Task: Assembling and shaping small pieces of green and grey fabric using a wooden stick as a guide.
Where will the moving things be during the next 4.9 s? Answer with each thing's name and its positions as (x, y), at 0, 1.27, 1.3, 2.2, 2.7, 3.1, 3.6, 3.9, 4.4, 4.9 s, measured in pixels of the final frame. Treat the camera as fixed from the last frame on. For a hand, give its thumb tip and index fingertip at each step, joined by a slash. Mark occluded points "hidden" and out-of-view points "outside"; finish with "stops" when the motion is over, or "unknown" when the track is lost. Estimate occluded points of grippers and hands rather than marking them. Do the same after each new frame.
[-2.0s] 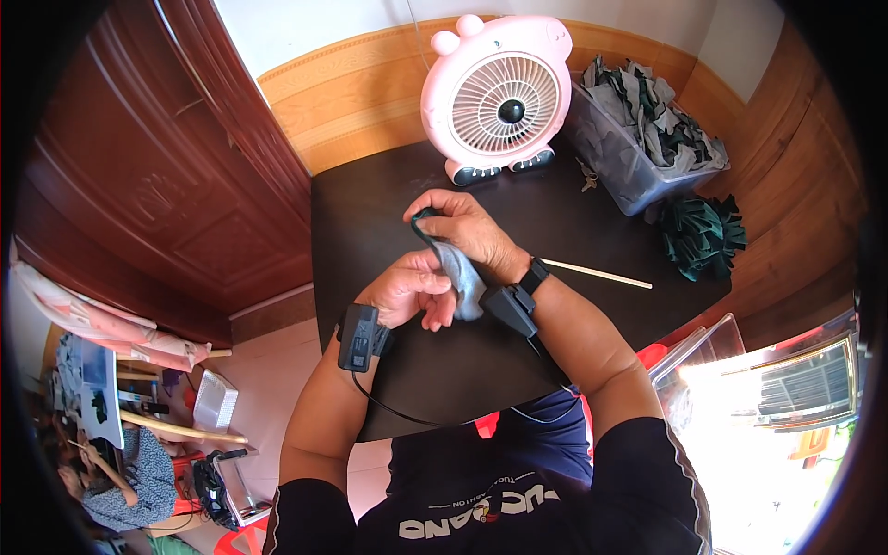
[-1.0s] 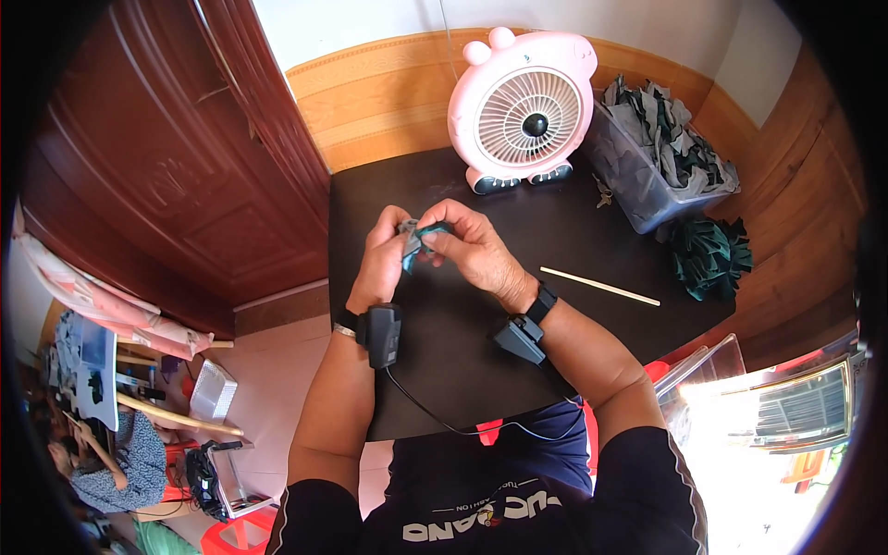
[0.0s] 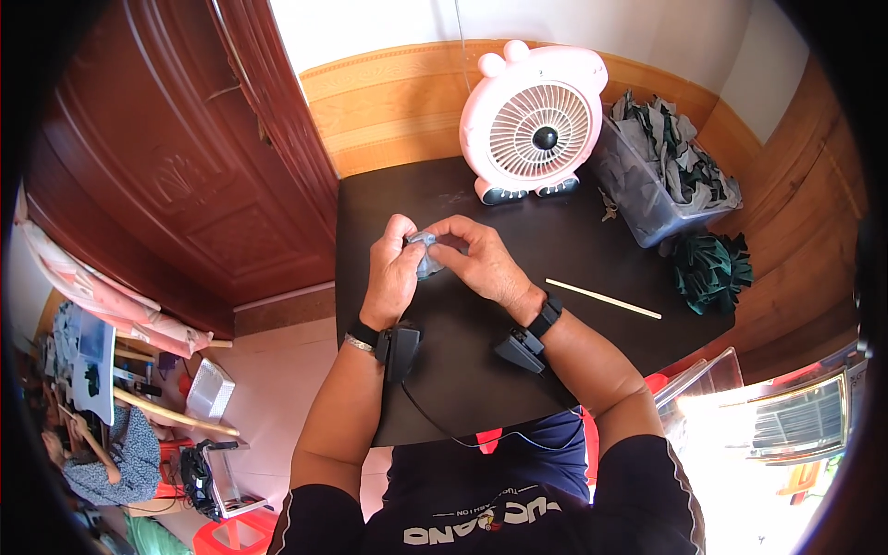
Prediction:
green and grey fabric piece: (425, 254) (434, 270) (435, 269) (433, 272) (428, 262) (443, 254) (428, 250) (437, 248) (440, 241) (414, 247)
left hand: (418, 242)/(413, 242) (428, 260)/(428, 251) (430, 260)/(429, 251) (420, 246)/(418, 242) (416, 243)/(433, 231) (435, 250)/(443, 230) (423, 244)/(424, 233) (430, 250)/(434, 234) (433, 266)/(435, 235) (392, 238)/(399, 224)
right hand: (436, 249)/(431, 233) (440, 263)/(443, 255) (440, 260)/(445, 252) (434, 257)/(438, 244) (442, 248)/(445, 239) (453, 238)/(457, 230) (432, 264)/(436, 243) (440, 249)/(450, 236) (443, 238)/(448, 232) (476, 246)/(477, 229)

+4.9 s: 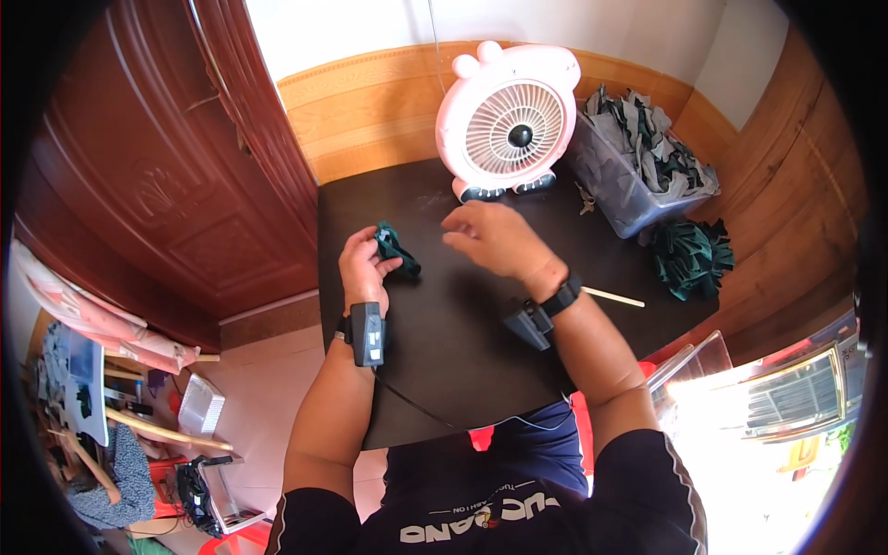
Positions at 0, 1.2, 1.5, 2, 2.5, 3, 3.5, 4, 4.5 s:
green and grey fabric piece: (395, 250) (413, 238) (425, 222) (413, 233) (429, 230) (417, 258) (422, 261) (422, 266) (410, 265)
wooden stick: (591, 291) (444, 262) (443, 257) (443, 268) (447, 261) (451, 277) (447, 278) stops
left hand: (374, 242)/(380, 228) (405, 236)/(411, 222) (442, 246)/(451, 232) (399, 224)/(421, 215) (427, 233)/(439, 229) (383, 246)/(397, 222) (391, 252)/(408, 232) (382, 252)/(396, 246) (375, 251)/(390, 250)
right hand: (456, 246)/(457, 228) (479, 274)/(480, 272) (463, 255)/(460, 260) (468, 283)/(465, 281) (463, 265)/(457, 269) (464, 284)/(463, 274) (460, 291)/(457, 289) stops

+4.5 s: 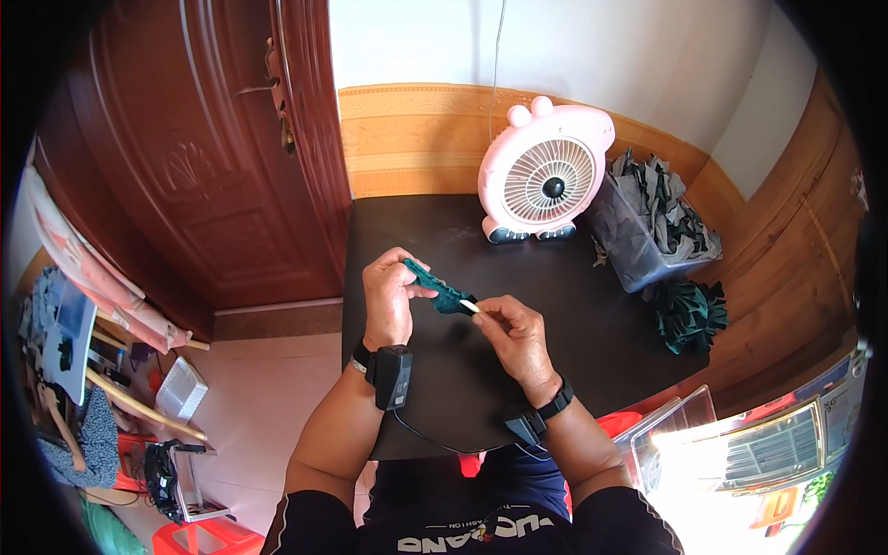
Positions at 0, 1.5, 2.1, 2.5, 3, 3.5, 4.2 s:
green and grey fabric piece: (441, 290) (455, 294) (449, 317) (443, 321) (444, 313) (450, 316) (436, 290)
wooden stick: (470, 307) (485, 304) (482, 340) (467, 330) (471, 319) (475, 321) (460, 309)
left hand: (410, 271)/(424, 273) (399, 244)/(433, 242) (427, 279)/(432, 282) (421, 275)/(421, 277) (421, 279)/(425, 285) (418, 280)/(424, 282) (429, 285)/(441, 288)
right hand: (477, 318)/(477, 313) (493, 304)/(484, 313) (479, 325)/(476, 343) (471, 325)/(469, 338) (472, 325)/(474, 327) (475, 325)/(479, 332) (475, 322)/(481, 323)

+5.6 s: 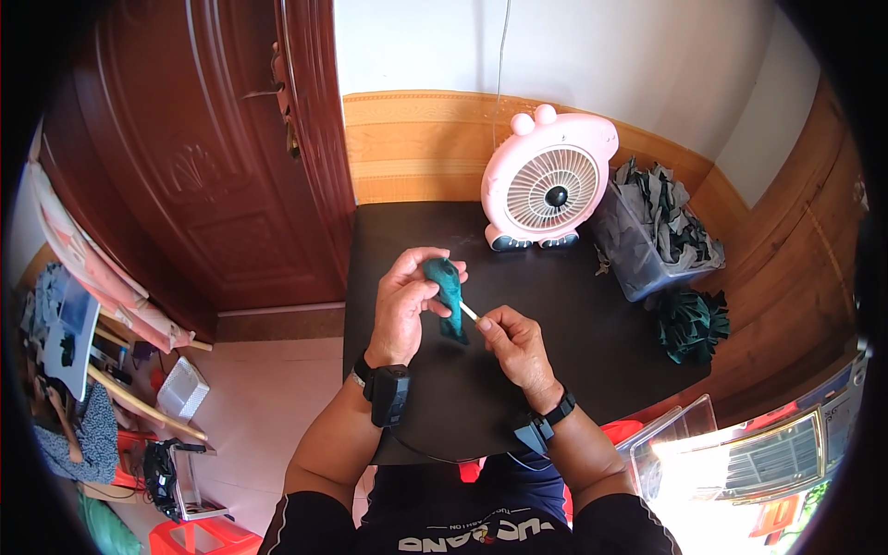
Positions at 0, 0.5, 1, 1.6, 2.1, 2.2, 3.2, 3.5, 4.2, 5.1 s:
left hand: (429, 281)/(442, 252) (448, 291)/(466, 277) (453, 296)/(463, 264) (442, 289)/(456, 267) (415, 281)/(433, 268) (414, 280)/(433, 267) (432, 289)/(446, 264) (425, 286)/(445, 274) (436, 295)/(455, 290) (432, 289)/(447, 285)

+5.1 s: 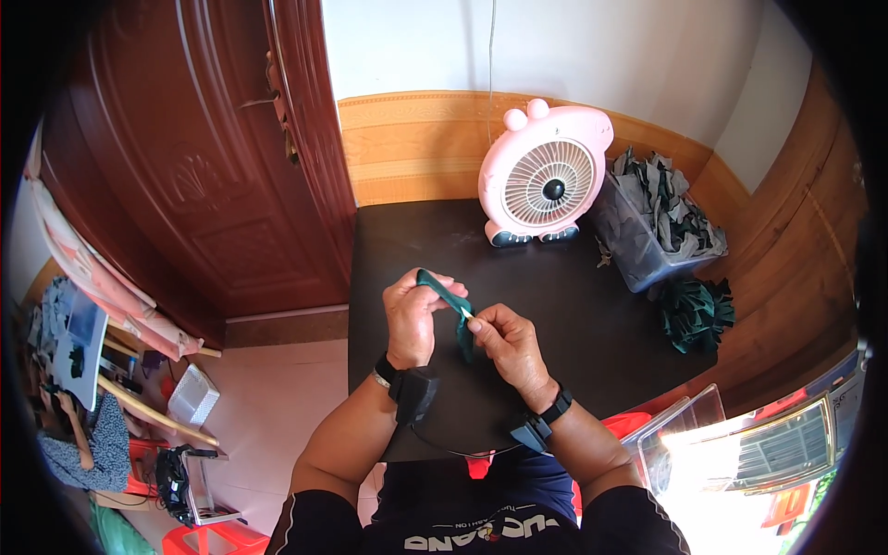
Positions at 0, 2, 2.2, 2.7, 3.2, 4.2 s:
green and grey fabric piece: (452, 301) (441, 293) (448, 295) (455, 294) (434, 385) (434, 385)
wooden stick: (468, 315) (495, 280) (495, 280) (495, 280) (520, 312) (521, 311)
left hand: (433, 287)/(448, 282) (399, 264)/(409, 261) (399, 264)/(409, 261) (401, 276)/(402, 257) (347, 391)/(345, 355) (346, 431)/(348, 392)
right hand: (471, 326)/(475, 334) (490, 310)/(478, 302) (486, 313)/(482, 306) (511, 296)/(509, 294) (526, 364)/(533, 341) (460, 440)/(476, 379)

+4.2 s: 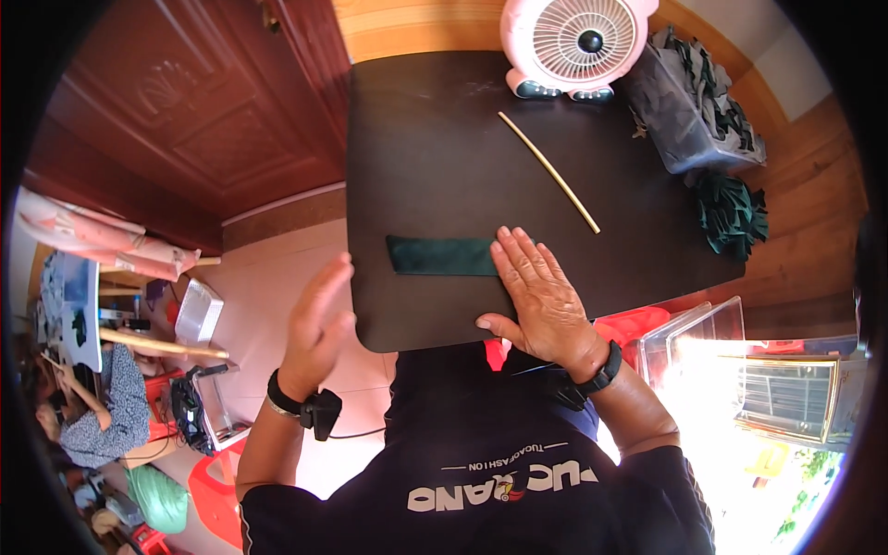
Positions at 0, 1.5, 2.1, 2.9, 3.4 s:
green and grey fabric piece: (447, 257) (485, 329) (497, 322) (497, 338) (496, 332)
left hand: (348, 319)/(348, 269) (414, 338)/(417, 323) (443, 311)/(442, 295) (475, 335)/(460, 331) (449, 305)/(420, 332)
right hand: (483, 322)/(501, 247) (546, 334)/(548, 326) (547, 339)/(550, 331) (536, 349)/(532, 342) (557, 340)/(553, 330)

